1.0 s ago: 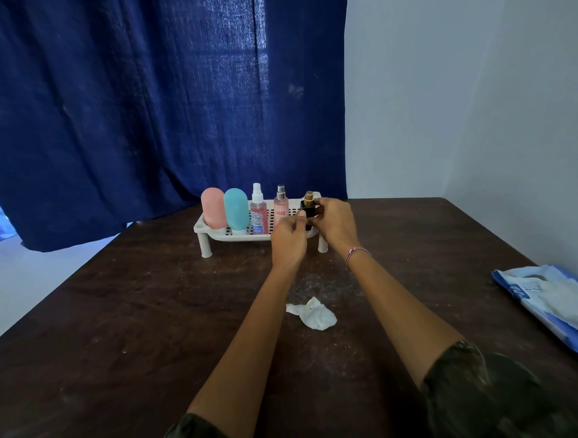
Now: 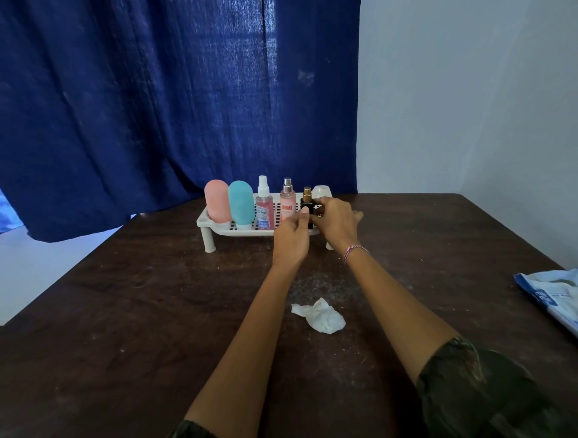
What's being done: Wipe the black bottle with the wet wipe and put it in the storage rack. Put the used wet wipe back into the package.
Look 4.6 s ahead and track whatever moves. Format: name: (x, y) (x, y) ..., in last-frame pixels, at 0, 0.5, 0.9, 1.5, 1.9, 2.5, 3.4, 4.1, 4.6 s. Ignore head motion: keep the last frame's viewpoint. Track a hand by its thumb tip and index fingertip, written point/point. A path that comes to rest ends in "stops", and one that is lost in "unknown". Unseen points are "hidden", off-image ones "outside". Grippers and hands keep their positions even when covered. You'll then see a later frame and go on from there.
white wet wipe: (322, 316) (322, 316) (322, 316) (322, 316) (316, 304) (351, 293) (360, 294) (382, 325) (486, 300)
left hand: (305, 210)/(309, 213) (307, 213)/(310, 215) (301, 209)/(305, 212) (299, 253)/(305, 246) (310, 286)/(311, 272) (342, 287)/(341, 295) (358, 309)/(351, 311) (381, 305)/(390, 297) (478, 313)/(477, 303)
right hand: (309, 211)/(314, 200) (311, 211)/(313, 203) (315, 208)/(321, 190) (310, 299)/(321, 297) (327, 305)/(331, 306) (367, 285)/(371, 266) (385, 264)/(383, 260) (391, 322)/(390, 299) (514, 301)/(506, 294)

